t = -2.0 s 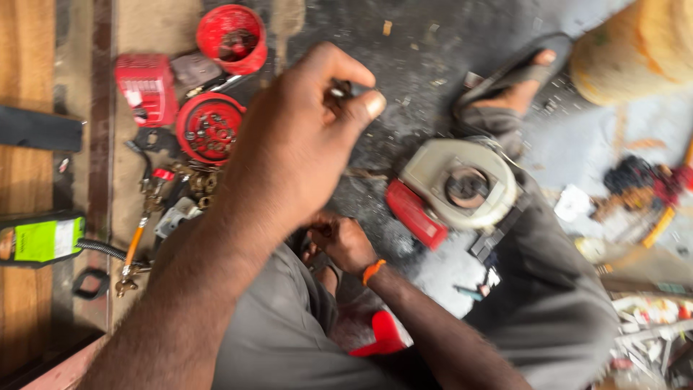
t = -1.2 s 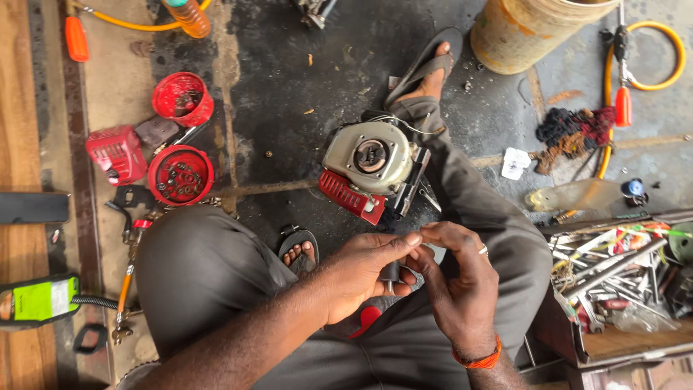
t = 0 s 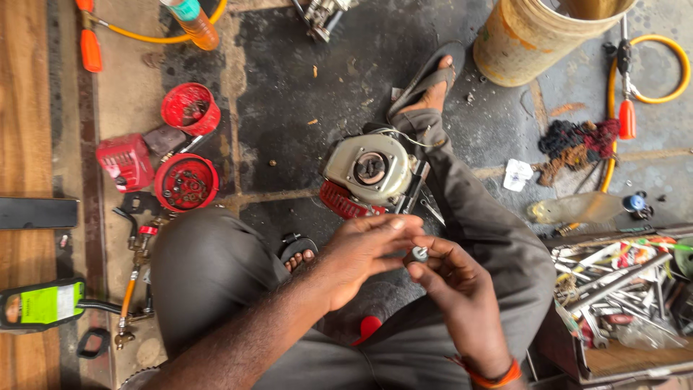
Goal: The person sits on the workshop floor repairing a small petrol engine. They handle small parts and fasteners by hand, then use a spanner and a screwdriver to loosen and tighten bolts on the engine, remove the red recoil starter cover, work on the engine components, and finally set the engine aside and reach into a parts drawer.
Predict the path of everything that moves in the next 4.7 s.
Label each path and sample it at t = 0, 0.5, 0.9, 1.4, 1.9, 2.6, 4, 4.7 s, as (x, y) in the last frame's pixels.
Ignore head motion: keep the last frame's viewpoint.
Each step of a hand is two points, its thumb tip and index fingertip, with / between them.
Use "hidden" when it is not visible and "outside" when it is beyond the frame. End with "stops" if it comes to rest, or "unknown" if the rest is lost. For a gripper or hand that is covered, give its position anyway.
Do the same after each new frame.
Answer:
black rubber mount with threaded stud: (418, 255) (439, 257) (425, 244) (420, 228) (417, 227) (419, 229) (412, 222) (409, 224)
left hand: (398, 224)/(415, 225) (376, 223)/(384, 218) (389, 231)/(388, 228) (391, 223)/(387, 219) (395, 228)/(387, 220) (398, 232)/(399, 227) (396, 223)/(401, 224) (399, 218)/(400, 213)
right hand: (417, 270)/(417, 241) (450, 267)/(437, 241) (427, 253)/(429, 234) (418, 238)/(424, 222) (415, 237)/(425, 222) (414, 239)/(423, 224) (411, 230)/(420, 218) (409, 236)/(414, 221)

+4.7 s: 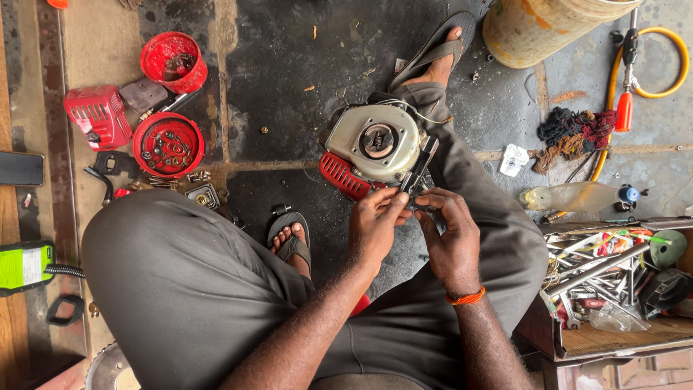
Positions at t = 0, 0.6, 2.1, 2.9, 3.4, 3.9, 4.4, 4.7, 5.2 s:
right hand: (417, 215)/(423, 200) (428, 194)/(421, 206) (420, 213)/(433, 207) (421, 211)/(431, 199) (426, 186)/(422, 208) (416, 197)/(421, 209) (421, 184)/(420, 204) (416, 193)/(425, 198) (424, 189)/(420, 209)

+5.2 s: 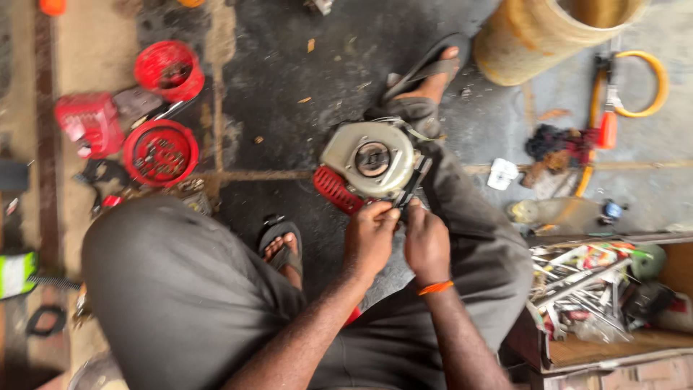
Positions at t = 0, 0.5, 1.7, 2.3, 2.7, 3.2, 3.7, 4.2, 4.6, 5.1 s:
black rubber mount with threaded stud: hidden hidden hidden hidden hidden hidden (378, 222) (425, 241) (460, 256) (498, 246)
left hand: (396, 211)/(395, 207) (394, 211)/(392, 209) (251, 146)/(253, 159) (285, 204)/(266, 197) (284, 181)/(273, 177) (265, 136)/(270, 147) (389, 192)/(392, 208) (427, 228)/(431, 236) (434, 193)/(431, 193) (466, 211)/(468, 215)
right hand: (416, 203)/(412, 223) (414, 198)/(406, 213) (431, 215)/(417, 224) (409, 215)/(400, 221) (399, 219)/(394, 223) (419, 212)/(412, 219) (430, 245)/(439, 235) (432, 268)/(454, 255) (453, 269)/(450, 246) (512, 243)/(491, 223)

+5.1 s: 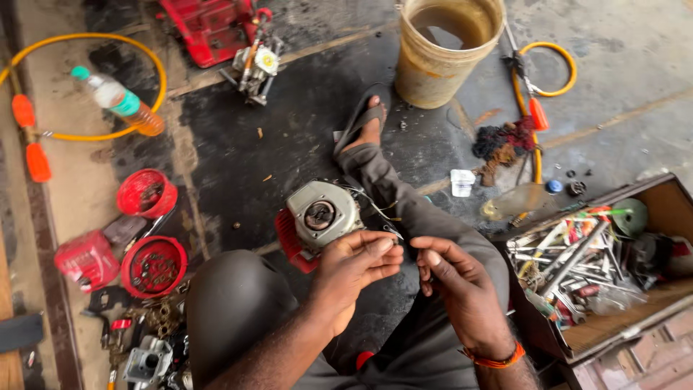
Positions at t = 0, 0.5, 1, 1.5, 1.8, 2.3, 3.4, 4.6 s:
small petrol engine with grey and red covers: (317, 222) (317, 222) (317, 222) (317, 222) (314, 213) stops
black rubber mount with threaded stud: (424, 260) (430, 260) (430, 261) (413, 227) (429, 252) (424, 256) (399, 275) hidden
left hand: (383, 241)/(392, 242) (376, 236)/(382, 239) (373, 234)/(377, 236) (393, 206)/(387, 204) (376, 222)/(374, 207) (371, 231)/(370, 204) (379, 245)/(376, 216) (381, 254)/(375, 214)
right hand: (433, 254)/(415, 243) (454, 240)/(420, 230) (434, 267)/(422, 232) (411, 228)/(409, 213) (427, 248)/(424, 241) (419, 255)/(421, 248) (401, 271)/(394, 264) (385, 237)/(375, 236)

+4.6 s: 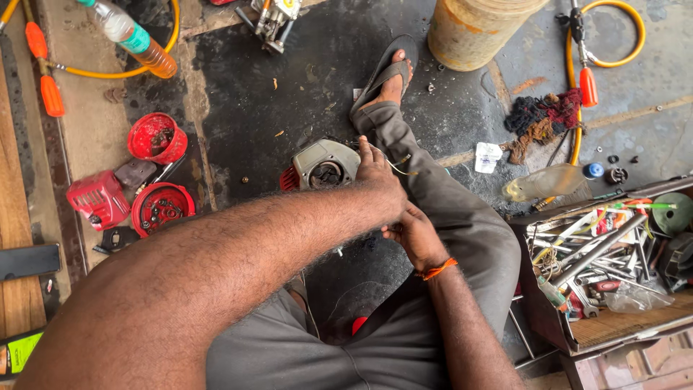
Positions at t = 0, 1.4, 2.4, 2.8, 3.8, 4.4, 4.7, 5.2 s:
left hand: (387, 225)/(385, 181) (424, 199)/(389, 180) (371, 230)/(384, 195) (370, 222)/(381, 192) (396, 211)/(392, 185) (380, 202)/(392, 186) stops
right hand: (393, 207)/(384, 205) (357, 207)/(386, 193) (393, 240)/(393, 233) (397, 237)/(395, 231) (376, 261)/(379, 245) (355, 304)/(357, 281) (355, 278)/(358, 275) (368, 256)/(375, 241)

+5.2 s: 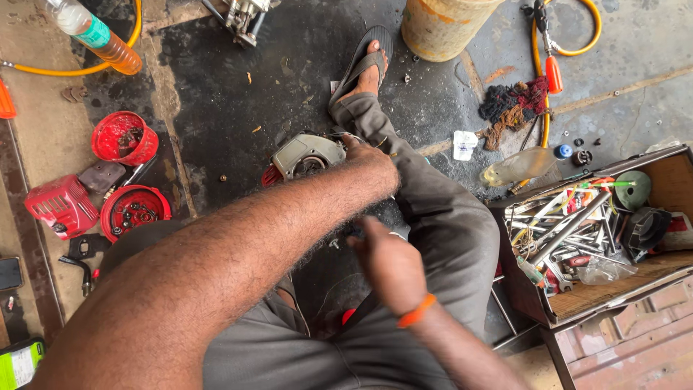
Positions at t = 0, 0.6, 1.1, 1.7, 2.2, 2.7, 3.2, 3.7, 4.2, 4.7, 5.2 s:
left hand: (369, 194)/(379, 173) (369, 191)/(375, 173) (369, 189)/(371, 170) (369, 198)/(373, 176) (370, 204)/(383, 180) (367, 200)/(380, 177) (369, 192)/(376, 176) (361, 204)/(368, 183) (368, 198)/(369, 182) (357, 191)/(364, 187) (360, 190)/(364, 184)
right hand: (356, 245)/(362, 229) (365, 216)/(372, 201) (362, 214)/(373, 199) (360, 209)/(368, 206) (355, 215)/(365, 204) (354, 214)/(366, 200) (359, 210)/(370, 205) (357, 212)/(371, 202) (361, 204)/(363, 206) (349, 208)/(365, 197) (370, 187)/(364, 210)

